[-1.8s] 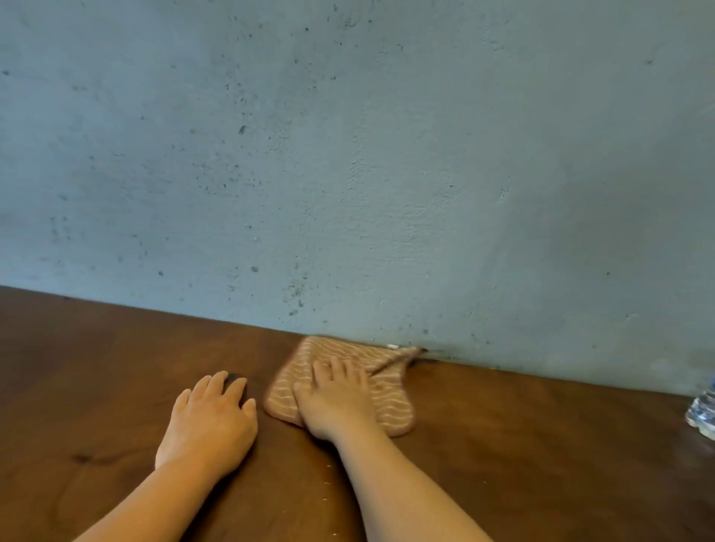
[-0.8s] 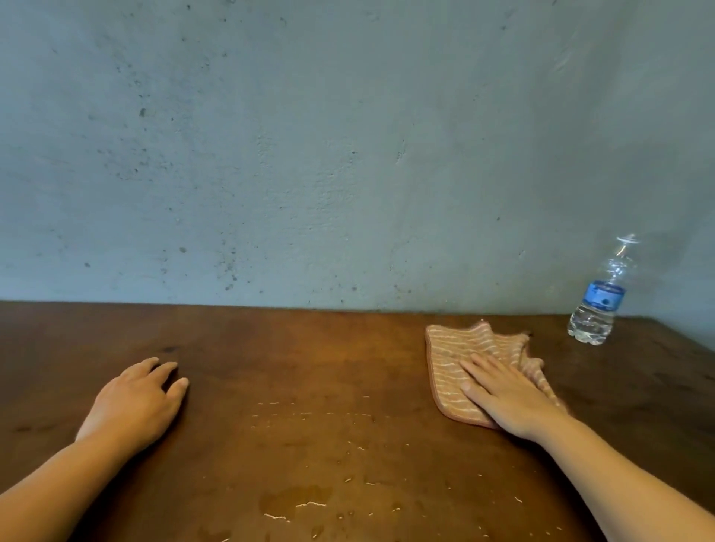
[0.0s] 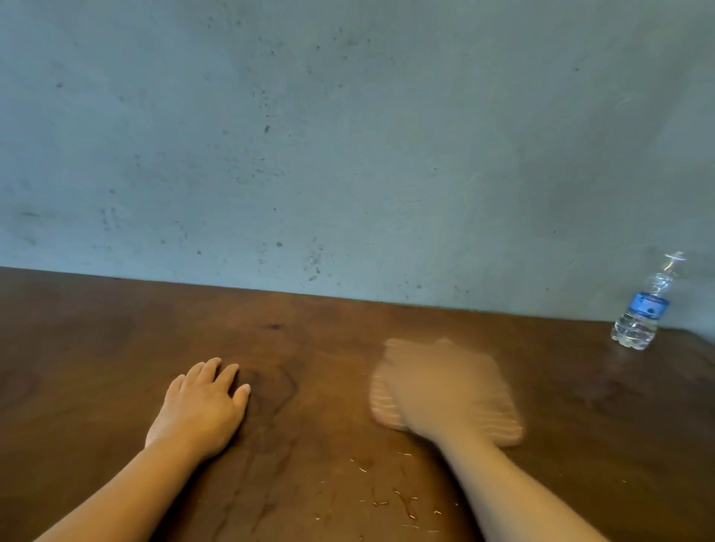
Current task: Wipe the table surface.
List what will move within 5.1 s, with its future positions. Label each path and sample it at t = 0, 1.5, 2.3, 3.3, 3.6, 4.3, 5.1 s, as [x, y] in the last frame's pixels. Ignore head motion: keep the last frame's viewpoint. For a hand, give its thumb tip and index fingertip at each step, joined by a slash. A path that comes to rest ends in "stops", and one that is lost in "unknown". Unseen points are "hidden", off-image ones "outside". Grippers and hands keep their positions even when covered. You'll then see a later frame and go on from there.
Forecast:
brown striped cloth: [447, 393] [516, 418] [276, 418] outside outside outside outside
left hand: [247, 377]/[234, 354] [239, 382]/[234, 357] [177, 392]/[192, 372] [288, 498]/[272, 449] [268, 488]/[264, 448] [284, 493]/[260, 449] [416, 501]/[385, 473]
right hand: [391, 368]/[400, 354] [480, 409]/[481, 385] [212, 416]/[244, 381] outside/[532, 489] outside/[343, 481] [579, 533]/[584, 479] outside/[591, 520]

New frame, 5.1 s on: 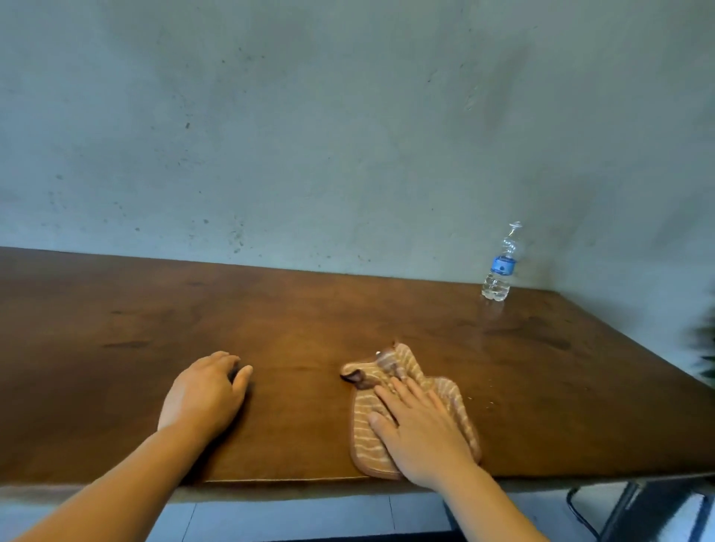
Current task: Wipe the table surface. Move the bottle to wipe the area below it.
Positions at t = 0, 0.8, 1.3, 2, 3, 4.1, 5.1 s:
brown striped cloth: [408, 411] [488, 370] [462, 311] [489, 308] [568, 308] [570, 311] [557, 303]
clear water bottle with blue label: [503, 265] [503, 265] [503, 265] [503, 265] [502, 262] [461, 248] [496, 261]
left hand: [251, 363]/[241, 355] [417, 313]/[406, 307] [422, 307]/[413, 299] [442, 304]/[424, 295] [519, 268]/[494, 253] [477, 253]/[454, 241] [511, 265]/[487, 252]
right hand: [370, 405]/[372, 376] [459, 372]/[454, 366] [439, 303]/[438, 294] [473, 302]/[465, 293] [550, 299]/[545, 292] [545, 301]/[556, 291] [540, 294]/[536, 288]

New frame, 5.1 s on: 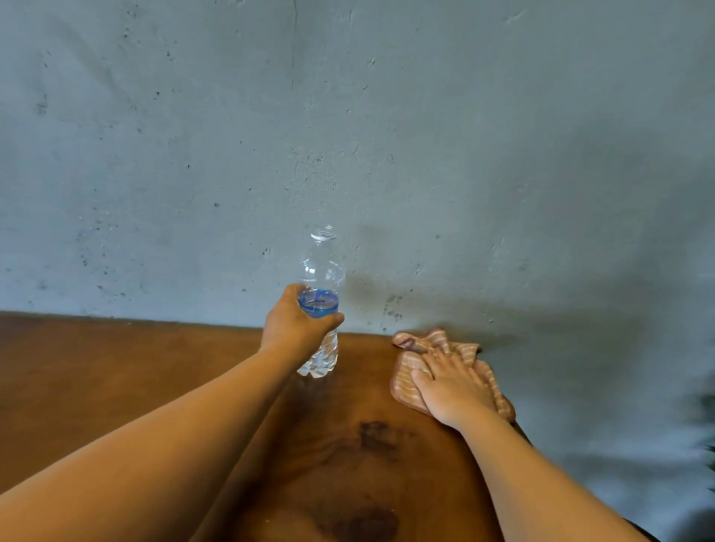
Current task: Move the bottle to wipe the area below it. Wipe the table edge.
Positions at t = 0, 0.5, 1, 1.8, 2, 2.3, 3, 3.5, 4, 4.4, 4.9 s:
brown striped cloth: [449, 378] [482, 433] outside [112, 530] [374, 502] outside outside [180, 527] outside hidden outside
left hand: [343, 313]/[311, 286] [334, 322]/[292, 294] [32, 468]/[58, 424] outside outside outside outside outside outside outside outside
right hand: [417, 363]/[422, 345] [446, 420]/[442, 386] [479, 539]/[483, 476] outside/[87, 471] [318, 500]/[336, 446] [402, 492]/[460, 457] outside/[406, 489] [82, 531]/[145, 454] outside unknown

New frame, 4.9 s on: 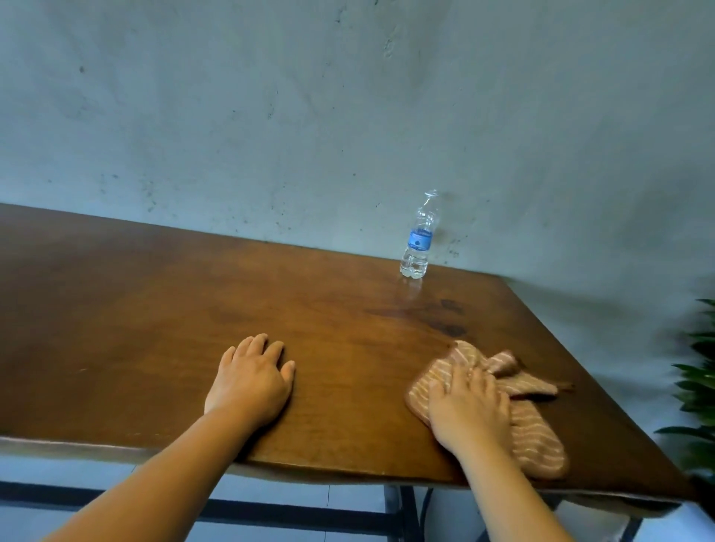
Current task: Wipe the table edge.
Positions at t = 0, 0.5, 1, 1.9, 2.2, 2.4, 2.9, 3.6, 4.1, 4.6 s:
brown striped cloth: [489, 408] [473, 421] [362, 381] [620, 430] [600, 411] [595, 388] [535, 319] [501, 276] [538, 326] [512, 297]
left hand: [295, 356]/[285, 334] [287, 354]/[282, 333] [284, 356]/[276, 338] [447, 362]/[434, 347] [497, 332]/[485, 320] [510, 318]/[499, 308] [504, 303]/[497, 296] [508, 301]/[496, 289] [508, 303]/[496, 291] [514, 309]/[502, 296]
right hand: [438, 379]/[462, 356] [435, 413]/[436, 380] [321, 377]/[328, 348] [588, 407]/[580, 382] [595, 410]/[606, 375] [598, 384]/[594, 362] [539, 313]/[527, 300] [498, 278]/[499, 274] [534, 325]/[535, 308] [509, 294]/[507, 287]

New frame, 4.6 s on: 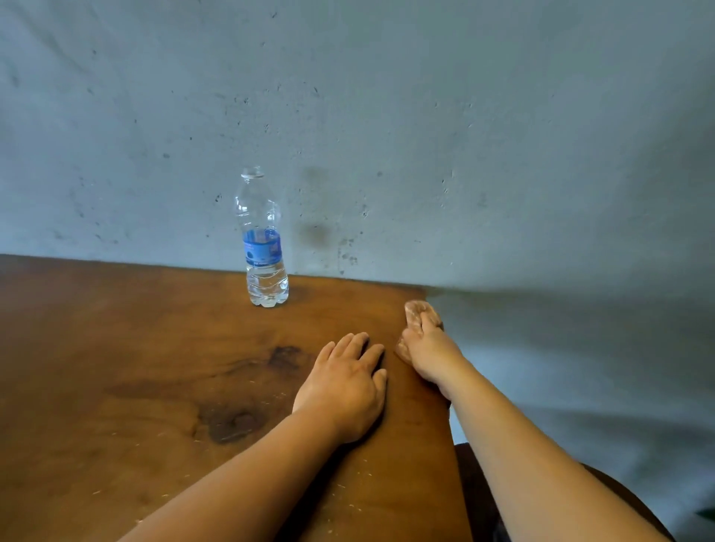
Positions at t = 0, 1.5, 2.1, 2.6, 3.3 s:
brown striped cloth: [418, 329] [426, 395] outside [439, 492] outside
left hand: [388, 365]/[384, 334] [387, 435]/[379, 383] [386, 437]/[377, 390] [386, 472]/[385, 410] outside
right hand: [406, 327]/[418, 310] [423, 400]/[446, 366] outside/[445, 528] [426, 494]/[463, 449] outside

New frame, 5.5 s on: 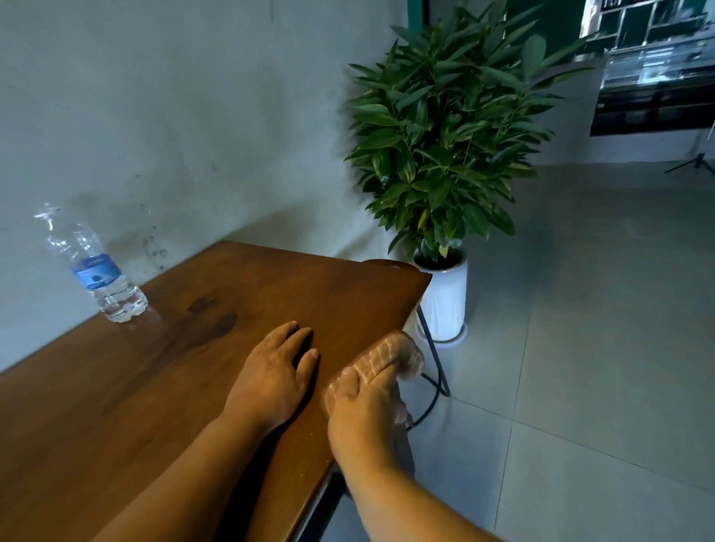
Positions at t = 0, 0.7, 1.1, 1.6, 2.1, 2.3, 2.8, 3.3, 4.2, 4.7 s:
brown striped cloth: [373, 374] [396, 324] [386, 344] [372, 371] [289, 523] outside [309, 485] outside outside outside
left hand: [317, 347]/[310, 322] [255, 427]/[245, 383] [251, 428]/[246, 386] [214, 461]/[218, 408] [217, 458]/[219, 412] [196, 491]/[206, 432] outside outside outside outside
right hand: [352, 372]/[388, 354] [376, 316]/[418, 315] unknown

